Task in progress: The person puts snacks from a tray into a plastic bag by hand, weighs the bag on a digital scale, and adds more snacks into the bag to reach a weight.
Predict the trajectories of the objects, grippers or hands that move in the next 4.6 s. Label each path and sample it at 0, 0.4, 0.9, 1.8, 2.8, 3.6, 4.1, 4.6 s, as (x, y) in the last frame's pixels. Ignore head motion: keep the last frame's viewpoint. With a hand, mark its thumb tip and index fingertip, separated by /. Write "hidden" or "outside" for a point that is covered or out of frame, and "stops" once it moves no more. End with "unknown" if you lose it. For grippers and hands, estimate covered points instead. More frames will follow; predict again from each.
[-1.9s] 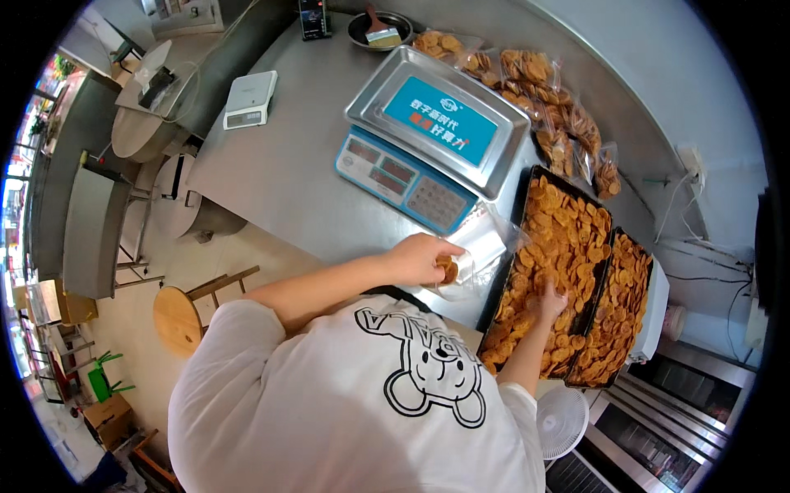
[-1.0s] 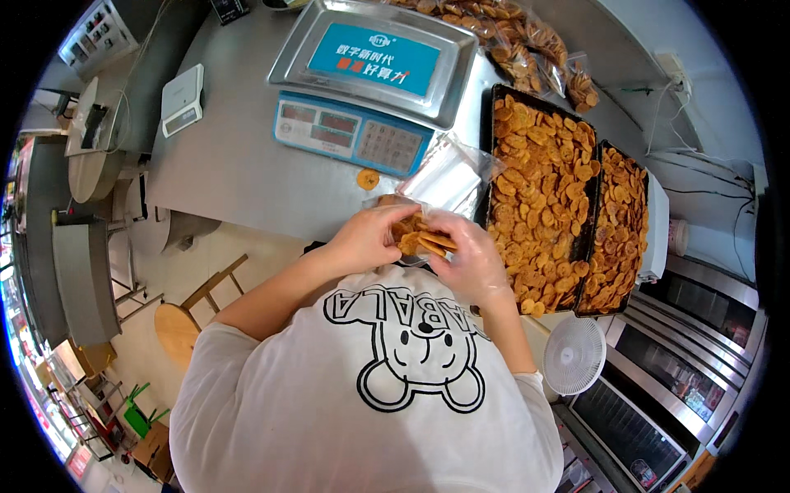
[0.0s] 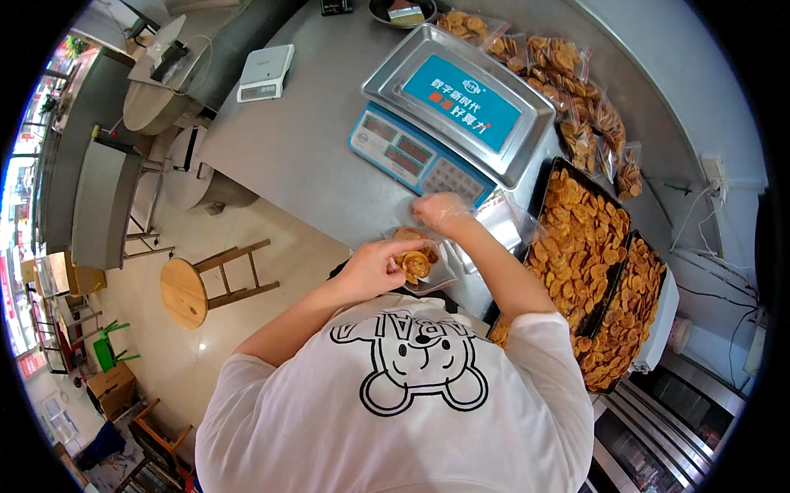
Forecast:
clear zip bag of round crackers: (417, 260) (425, 247) (437, 243) (485, 104) (484, 119) stops
left hand: (400, 277)/(421, 246) (412, 256)/(429, 224) (430, 252)/(451, 221) (492, 146)/(512, 120) (439, 269)/(455, 262) (427, 263)/(443, 257) (426, 263)/(443, 259) (422, 265)/(435, 259)
right hand: (422, 212)/(422, 209) (450, 244)/(457, 230) (548, 291)/(569, 298) (536, 297)/(563, 292) (551, 302)/(566, 296) (551, 301)/(557, 295) (538, 307)/(552, 302) (537, 308)/(551, 305)

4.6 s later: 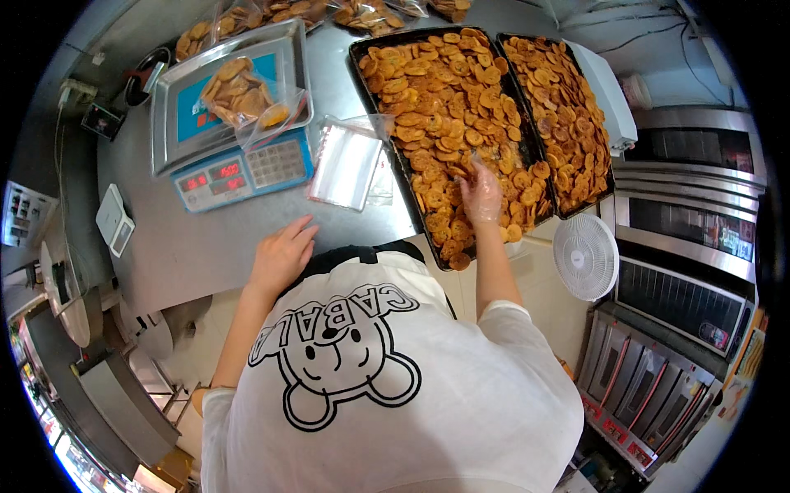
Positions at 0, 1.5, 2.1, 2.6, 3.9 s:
small bunch of round crackers: (462, 173) (280, 117) (269, 116) (269, 116) hidden
left hand: (309, 246)/(314, 231) (288, 252)/(286, 236) (294, 252)/(285, 256) (298, 253)/(300, 243) (283, 260)/(281, 247)
right hand: (462, 180)/(473, 166) (295, 122)/(284, 114) (437, 139)/(439, 133) (392, 127)/(391, 120) (257, 125)/(248, 117)

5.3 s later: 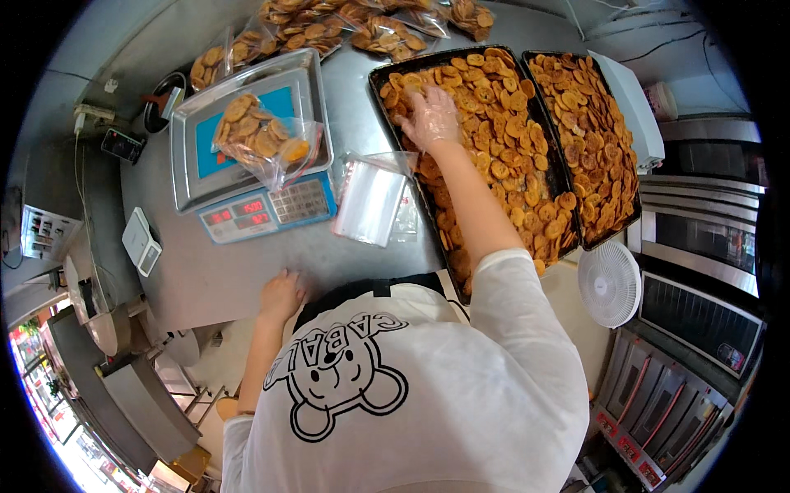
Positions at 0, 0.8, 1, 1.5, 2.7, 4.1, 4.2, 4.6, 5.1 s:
round golden cracker: hidden hidden hidden hidden (450, 88) (306, 139) stops
left hand: (301, 293)/(296, 274) (304, 286)/(297, 268) (304, 286)/(297, 269) (302, 285)/(295, 268) (306, 278)/(298, 270) (312, 271)/(305, 264) (310, 270)/(303, 263) (282, 227)/(280, 221) (284, 177)/(287, 170)
right hand: (407, 113)/(417, 91) (438, 75)/(439, 69) (448, 90)/(450, 78) (458, 141)/(457, 129) (436, 99)/(447, 84) (442, 190)/(450, 189) (439, 187)/(447, 186) (446, 180)/(451, 180) (454, 180)/(459, 178)

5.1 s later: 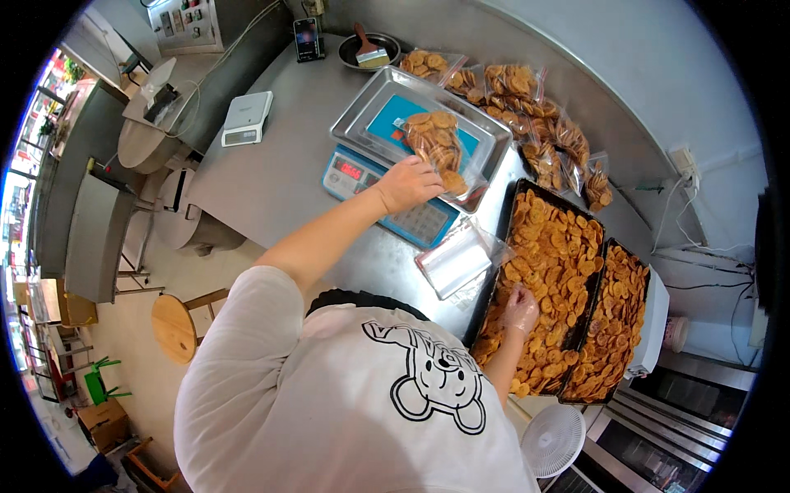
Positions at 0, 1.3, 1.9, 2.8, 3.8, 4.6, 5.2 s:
clear zip bag of round crackers: (436, 145) (393, 272) (391, 273) (389, 275) (603, 150) (602, 194) (602, 194)
left hand: (431, 192)/(439, 190) (380, 240)/(385, 244) (422, 279)/(422, 277) (357, 254)/(355, 250) (427, 287)/(439, 280) (435, 290)/(430, 285) (441, 281)/(440, 277)
right hand: (517, 289)/(519, 291) (438, 288)/(439, 282) (439, 286)/(438, 278) (441, 284)/(441, 278) (607, 156)/(609, 156) (532, 285)/(539, 276) (521, 298)/(524, 294)

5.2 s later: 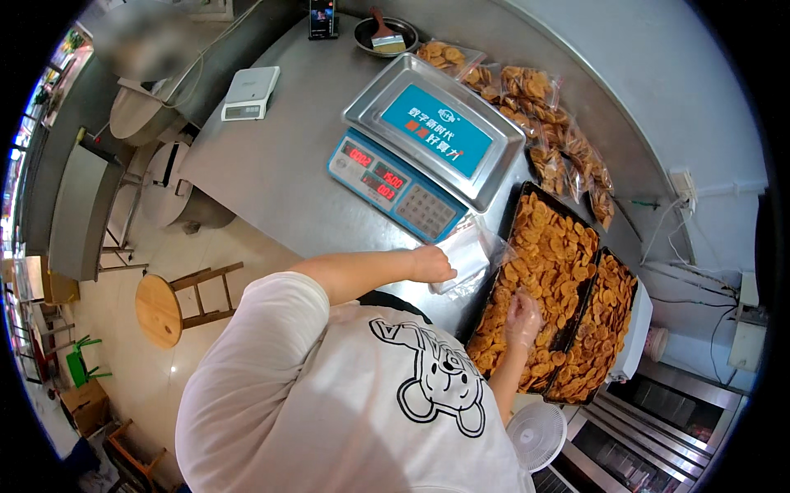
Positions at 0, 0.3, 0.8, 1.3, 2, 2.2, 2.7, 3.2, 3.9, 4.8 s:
empty clear zip bag with red strip: hidden hidden hidden hidden hidden hidden (438, 279) (461, 262) (434, 284) (421, 279)
left hand: (440, 276)/(439, 272) (441, 273)/(437, 270) (450, 267)/(448, 263) (462, 282)/(466, 264) (434, 285)/(439, 284) (437, 290)/(445, 289) (438, 277)/(445, 258) (435, 257)/(442, 252) (439, 278)/(449, 259) (420, 258)/(417, 251)
right hand: (517, 298)/(520, 295) (509, 291)/(512, 285) (491, 282)/(496, 272) (478, 279)/(479, 263) (471, 287)/(474, 270) (455, 284)/(456, 267) (469, 263)/(469, 265) (511, 255)/(515, 254) (451, 259)/(446, 267) (431, 270)/(440, 272)

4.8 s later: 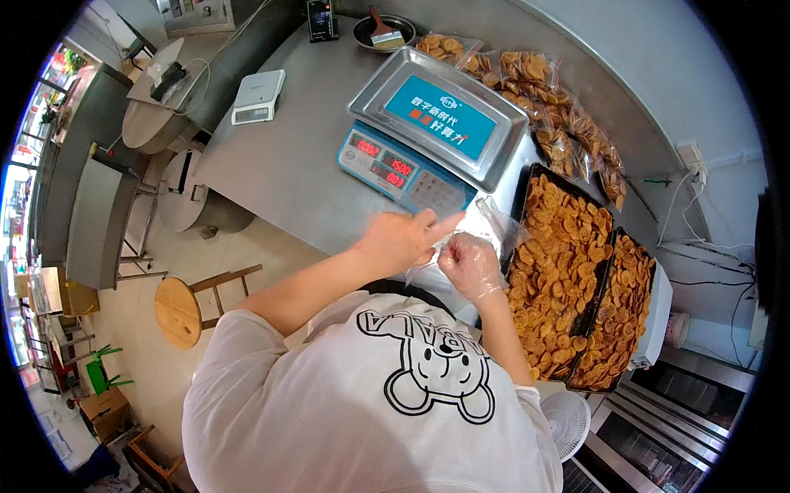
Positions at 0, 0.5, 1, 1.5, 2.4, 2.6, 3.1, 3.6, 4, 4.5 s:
empty clear zip bag with red strip: (432, 261) (426, 254) (445, 261) (450, 267) (451, 262) (451, 262) (445, 257) (449, 257) (447, 257) (443, 269)
handful of round crackers: hidden hidden hidden hidden hidden hidden (552, 273) (535, 286) (545, 247) (455, 267)
left hand: (431, 240)/(427, 232) (420, 223)/(431, 208) (417, 246)/(425, 243) (404, 257)/(423, 254) (408, 260)/(425, 255) (409, 258)/(424, 254) (418, 259)/(431, 250) (435, 256)/(445, 250) (433, 260)/(441, 248) (438, 265)/(444, 258)
right hand: (442, 251)/(452, 253) (446, 261)/(457, 253) (547, 291)/(565, 299) (526, 265)/(555, 280) (526, 228)/(563, 235) (527, 231)/(559, 237) (569, 257)/(580, 258) (551, 270)/(557, 275) (545, 257)/(545, 257) (454, 273)/(460, 266)

